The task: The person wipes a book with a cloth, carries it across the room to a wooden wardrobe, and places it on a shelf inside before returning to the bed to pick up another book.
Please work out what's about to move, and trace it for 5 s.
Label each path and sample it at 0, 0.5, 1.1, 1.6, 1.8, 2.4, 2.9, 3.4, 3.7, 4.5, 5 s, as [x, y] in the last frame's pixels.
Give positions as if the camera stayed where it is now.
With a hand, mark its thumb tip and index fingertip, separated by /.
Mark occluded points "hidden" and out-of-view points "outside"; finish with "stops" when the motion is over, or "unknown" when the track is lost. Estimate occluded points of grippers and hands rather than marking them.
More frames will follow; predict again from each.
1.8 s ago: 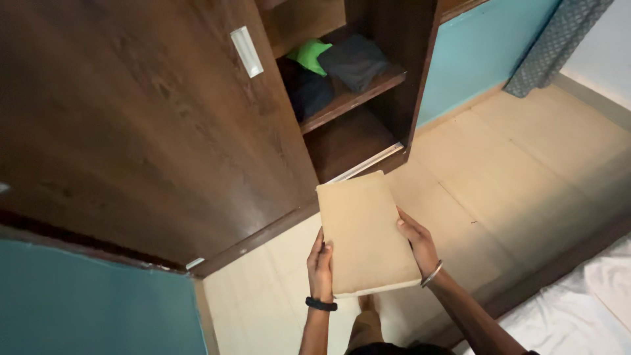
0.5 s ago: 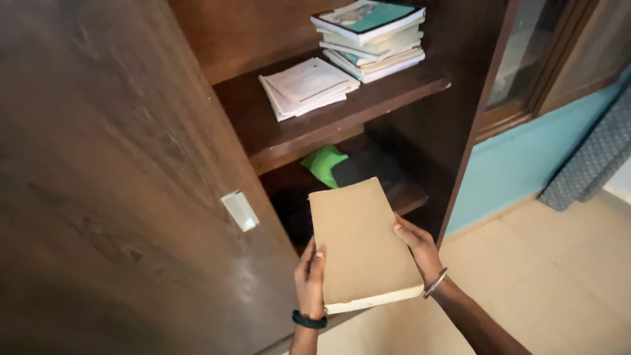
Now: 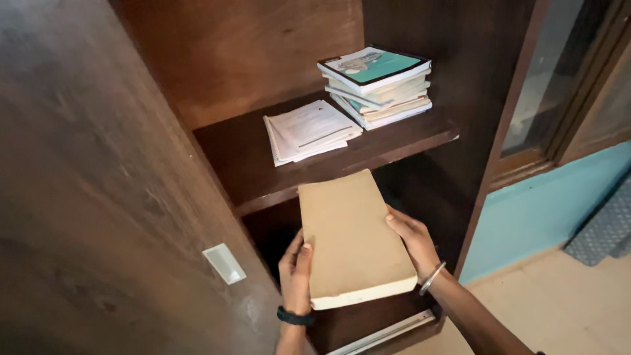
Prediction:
thick tan-covered book: [353, 239] [338, 182] [322, 142] [313, 135] [311, 131] [308, 130] [308, 122] [313, 116] stops
left hand: [308, 243]/[308, 229] [298, 181]/[298, 171] [287, 142]/[282, 140] [291, 132]/[289, 125] [288, 131]/[288, 123] [284, 128]/[287, 124] [297, 127]/[287, 122] [318, 148]/[296, 135] [328, 165]/[306, 151] [353, 243]/[336, 222] [351, 315]/[338, 288]
right hand: [389, 218]/[381, 205] [369, 158]/[359, 152] [348, 118]/[340, 120] [336, 113]/[334, 115] [332, 108]/[328, 110] [327, 111]/[325, 111] [331, 110]/[333, 102] [335, 139]/[334, 125] [342, 155]/[340, 140] [357, 236]/[354, 220] [358, 304]/[357, 285]

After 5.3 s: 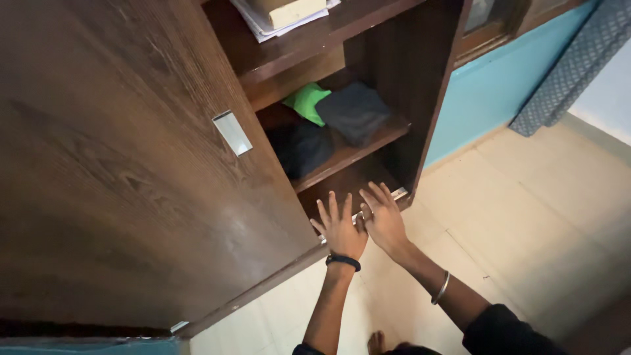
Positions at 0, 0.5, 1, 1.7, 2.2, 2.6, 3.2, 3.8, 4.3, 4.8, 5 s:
left hand: [358, 219]/[349, 195] [381, 275]/[370, 251] [388, 342]/[377, 312] outside outside outside outside outside unknown
right hand: [365, 206]/[363, 192] [390, 268]/[387, 251] [401, 335]/[399, 315] outside outside outside outside outside unknown

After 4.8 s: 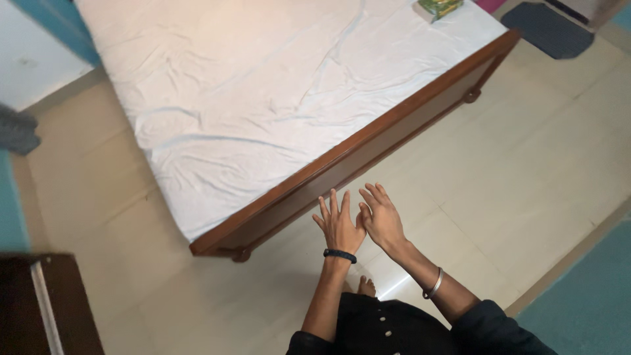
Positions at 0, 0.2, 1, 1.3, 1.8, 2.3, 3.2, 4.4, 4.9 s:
left hand: [362, 214]/[347, 192] [388, 197]/[376, 174] [431, 148]/[425, 125] [445, 141]/[439, 118] [493, 119]/[487, 96] [520, 91]/[514, 70] [542, 49]/[537, 30] outside outside
right hand: [363, 205]/[362, 191] [391, 187]/[391, 173] [444, 140]/[448, 128] [459, 133]/[463, 122] [510, 114]/[513, 104] [534, 86]/[537, 76] [558, 40]/[561, 32] outside outside

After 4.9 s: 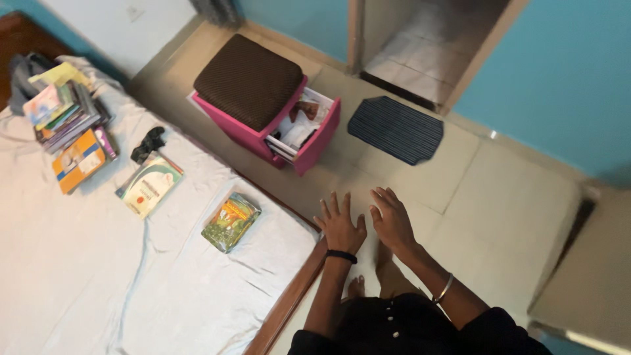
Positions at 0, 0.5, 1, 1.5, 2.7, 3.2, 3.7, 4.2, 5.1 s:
green illustrated book with yellow title: [231, 223] [231, 223] [231, 223] [231, 223] [231, 223] [252, 146] [267, 161] [269, 149] [277, 135]
left hand: [361, 217]/[348, 193] [350, 153]/[330, 137] [332, 137]/[311, 125] [291, 135]/[267, 127] [248, 153]/[229, 153] [239, 152]/[219, 161] [247, 164]/[241, 177] [245, 158]/[242, 164] [259, 155]/[256, 161]
right hand: [372, 207]/[372, 191] [359, 145]/[355, 131] [336, 127]/[333, 112] [291, 125]/[285, 111] [254, 132]/[242, 121] [256, 131]/[250, 119] [265, 135]/[268, 136] [265, 122]/[264, 121] [267, 106]/[260, 105]

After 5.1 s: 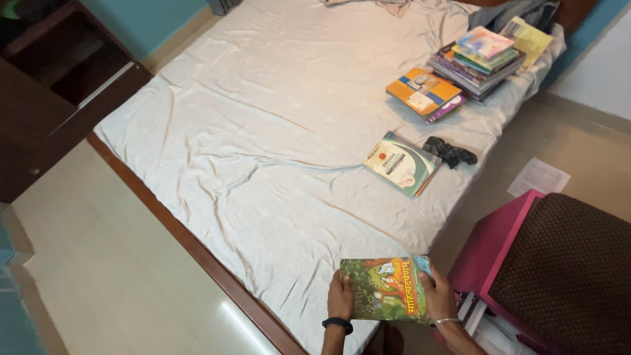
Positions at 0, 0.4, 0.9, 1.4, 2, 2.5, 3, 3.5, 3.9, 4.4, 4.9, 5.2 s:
green illustrated book with yellow title: [385, 289] [379, 290] [368, 295] [347, 306] [322, 316] [303, 326] [268, 339] [225, 340] [207, 317] [185, 285] [161, 268] [141, 255]
left hand: [347, 275]/[345, 269] [335, 286]/[330, 278] [317, 311]/[313, 297] [283, 341]/[282, 330] outside outside outside outside outside [62, 329]/[72, 320] [39, 294]/[49, 288] [18, 274]/[27, 270]
right hand: [421, 274]/[425, 260] [415, 277]/[419, 261] [402, 286]/[406, 269] [369, 301]/[373, 278] [326, 320]/[329, 293] [291, 333]/[294, 305] [230, 347]/[235, 320] [169, 342]/[176, 320] [147, 304]/[150, 290] [111, 259]/[116, 249] [93, 233]/[98, 221] [69, 220]/[77, 208]

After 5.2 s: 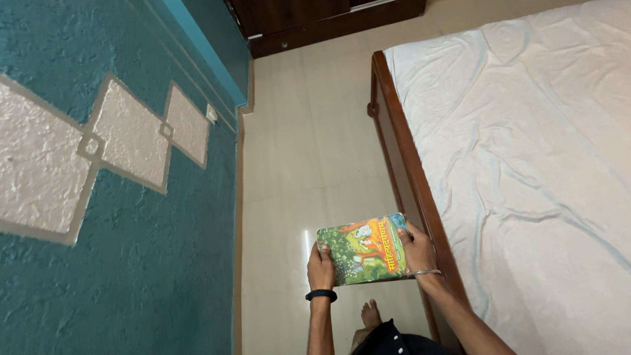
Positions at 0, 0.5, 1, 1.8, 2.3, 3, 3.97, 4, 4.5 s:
green illustrated book with yellow title: [363, 250] [344, 196] [334, 126] [322, 69] [316, 32] [316, 4] outside outside outside
left hand: [323, 246]/[320, 238] [310, 191]/[310, 189] [305, 123]/[303, 124] [297, 62]/[295, 65] [294, 29]/[293, 33] outside/[296, 3] outside outside outside
right hand: [400, 231]/[402, 217] [376, 177]/[381, 170] [359, 106]/[363, 102] [347, 56]/[351, 56] [336, 14]/[340, 13] outside outside outside outside

